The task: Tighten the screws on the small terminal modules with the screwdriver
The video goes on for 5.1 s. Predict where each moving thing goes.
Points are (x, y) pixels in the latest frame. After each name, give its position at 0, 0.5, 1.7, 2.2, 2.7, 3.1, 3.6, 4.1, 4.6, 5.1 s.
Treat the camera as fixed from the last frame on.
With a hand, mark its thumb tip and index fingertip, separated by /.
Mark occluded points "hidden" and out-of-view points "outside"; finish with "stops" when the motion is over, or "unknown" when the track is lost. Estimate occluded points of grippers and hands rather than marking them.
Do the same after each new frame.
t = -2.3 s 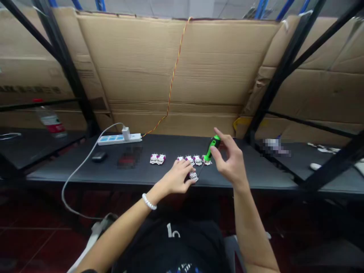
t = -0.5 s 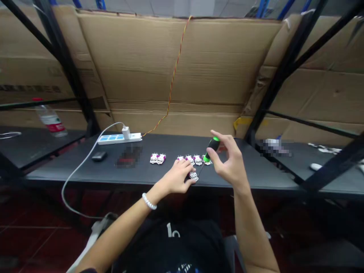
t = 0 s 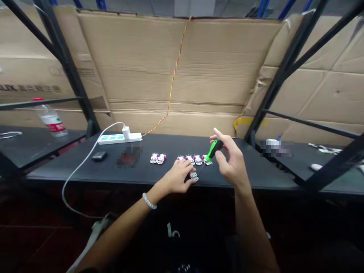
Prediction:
green and black screwdriver: (213, 151) (213, 149) (225, 149) (253, 147) (259, 147) (258, 147) (250, 147) (242, 146) (219, 149) (218, 150)
white and purple terminal module: (194, 176) (194, 177) (199, 175) (204, 175) stops
left hand: (195, 182)/(195, 175) (195, 181)/(195, 174) (200, 175)/(200, 178) (206, 174)/(205, 176) (210, 165)/(207, 167) (211, 163)/(207, 166) (204, 150)/(200, 157) (200, 156)/(191, 166) (199, 177)/(207, 175) (199, 178)/(207, 177)
right hand: (214, 150)/(211, 130) (211, 147)/(214, 129) (222, 145)/(227, 127) (248, 142)/(260, 124) (255, 141)/(266, 124) (253, 142)/(264, 125) (245, 143)/(257, 125) (237, 143)/(247, 126) (215, 147)/(218, 133) (213, 148)/(217, 133)

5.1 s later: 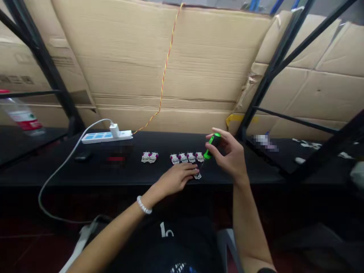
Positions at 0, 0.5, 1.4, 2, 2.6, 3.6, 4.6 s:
right hand: (206, 145)/(210, 130) (209, 146)/(208, 132) (205, 145)/(206, 132) (210, 143)/(207, 129) (210, 145)/(210, 131) (209, 145)/(211, 130) (213, 143)/(212, 125)

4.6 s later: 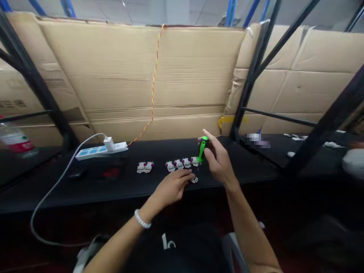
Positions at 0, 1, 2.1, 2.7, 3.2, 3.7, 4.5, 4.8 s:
green and black screwdriver: (202, 150) (202, 150) (201, 151) (201, 151) (200, 151) (205, 150) (214, 146) (224, 145)
left hand: (187, 182)/(195, 177) (187, 182)/(196, 177) (187, 182)/(195, 177) (187, 182)/(195, 177) (187, 182)/(195, 177) (187, 182)/(195, 178) (197, 179)/(201, 174) (196, 177)/(201, 174)
right hand: (203, 148)/(200, 131) (202, 147)/(198, 131) (202, 147)/(198, 130) (201, 148)/(198, 132) (197, 150)/(197, 131) (201, 147)/(202, 131) (210, 139)/(217, 139) (219, 137)/(227, 137)

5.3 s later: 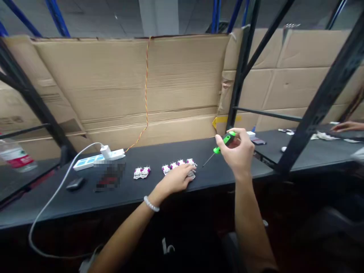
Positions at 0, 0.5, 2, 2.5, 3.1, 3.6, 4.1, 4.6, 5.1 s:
green and black screwdriver: (222, 144) (222, 144) (184, 156) (183, 157) stops
white and purple terminal module: (146, 172) (146, 172) (171, 187) stops
left hand: (192, 178)/(197, 170) (184, 172)/(193, 163) (175, 195)/(176, 182) stops
right hand: (217, 136)/(226, 135) (217, 136)/(226, 135) (181, 153)/(182, 142) (181, 154)/(181, 143) (179, 155)/(180, 143) stops

